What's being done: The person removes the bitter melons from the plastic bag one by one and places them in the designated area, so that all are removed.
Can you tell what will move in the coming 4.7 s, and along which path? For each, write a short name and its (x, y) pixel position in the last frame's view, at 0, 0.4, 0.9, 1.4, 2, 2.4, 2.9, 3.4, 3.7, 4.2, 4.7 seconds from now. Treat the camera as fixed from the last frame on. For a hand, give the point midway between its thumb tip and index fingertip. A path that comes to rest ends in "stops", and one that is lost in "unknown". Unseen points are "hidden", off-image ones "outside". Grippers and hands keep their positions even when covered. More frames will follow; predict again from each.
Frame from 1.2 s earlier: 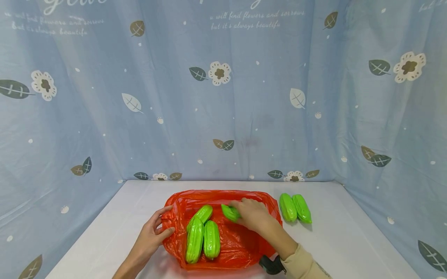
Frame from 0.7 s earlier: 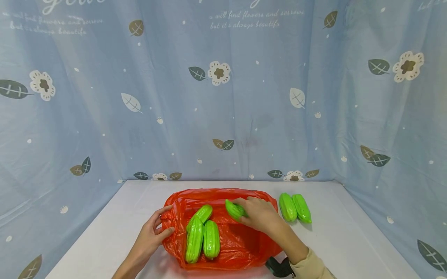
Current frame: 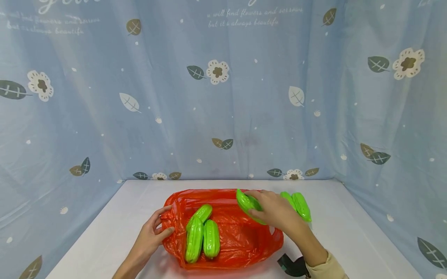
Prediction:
green bitter melon: (250, 206) (263, 202) (277, 198) (288, 193) (303, 194) (311, 197) (315, 202) (315, 206) stops
right hand: (245, 205) (257, 200) (273, 197) (288, 192) (303, 188) (311, 191) (315, 196) (316, 199) stops

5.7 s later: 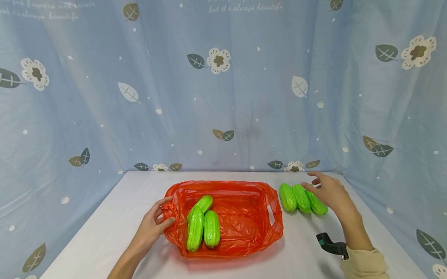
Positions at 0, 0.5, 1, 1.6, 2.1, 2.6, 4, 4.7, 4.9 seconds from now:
right hand: (305, 181) (288, 181) (267, 186) (239, 199) (224, 206) (215, 214) (206, 223) (209, 220) (212, 219)

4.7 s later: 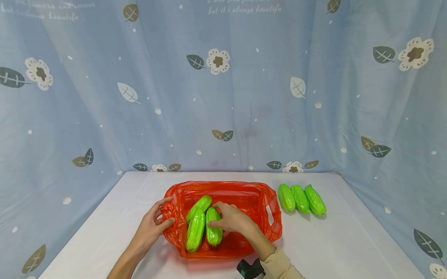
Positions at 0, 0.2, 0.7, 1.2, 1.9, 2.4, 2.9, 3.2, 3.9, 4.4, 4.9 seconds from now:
green bitter melon: (214, 227) (216, 226) (223, 221) (232, 215) (254, 208) (270, 206) (289, 209) (294, 214) (296, 223) (296, 228) (295, 230)
right hand: (208, 219) (210, 218) (218, 213) (227, 206) (249, 199) (267, 197) (285, 199) (290, 205) (291, 215) (290, 220) (290, 222)

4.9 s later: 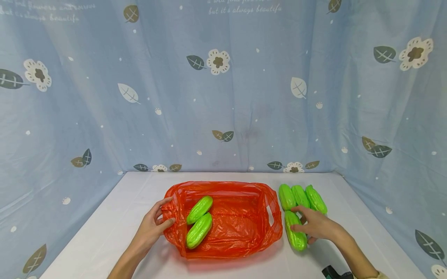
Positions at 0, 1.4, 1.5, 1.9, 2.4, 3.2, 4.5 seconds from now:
right hand: (290, 223) (289, 209) (287, 207) (272, 196) (245, 196) (218, 208) (198, 222)

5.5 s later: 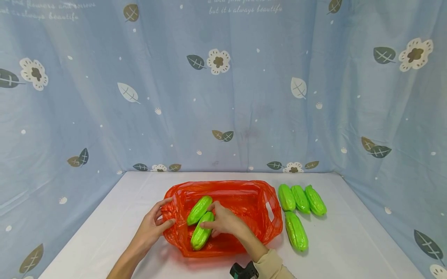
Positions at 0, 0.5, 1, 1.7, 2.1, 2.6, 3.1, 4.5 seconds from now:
green bitter melon: (203, 230) (210, 225) (222, 220) (234, 215) (245, 210) (265, 208) (283, 208) (317, 231)
right hand: (202, 221) (210, 216) (221, 210) (233, 204) (245, 200) (263, 197) (282, 197) (312, 219)

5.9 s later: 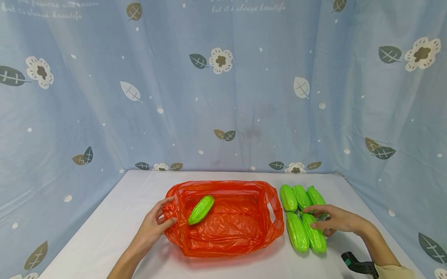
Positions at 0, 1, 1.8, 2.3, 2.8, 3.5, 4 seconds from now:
right hand: (309, 220) (311, 213) (291, 201) (269, 195) (246, 196) (221, 206) (210, 205)

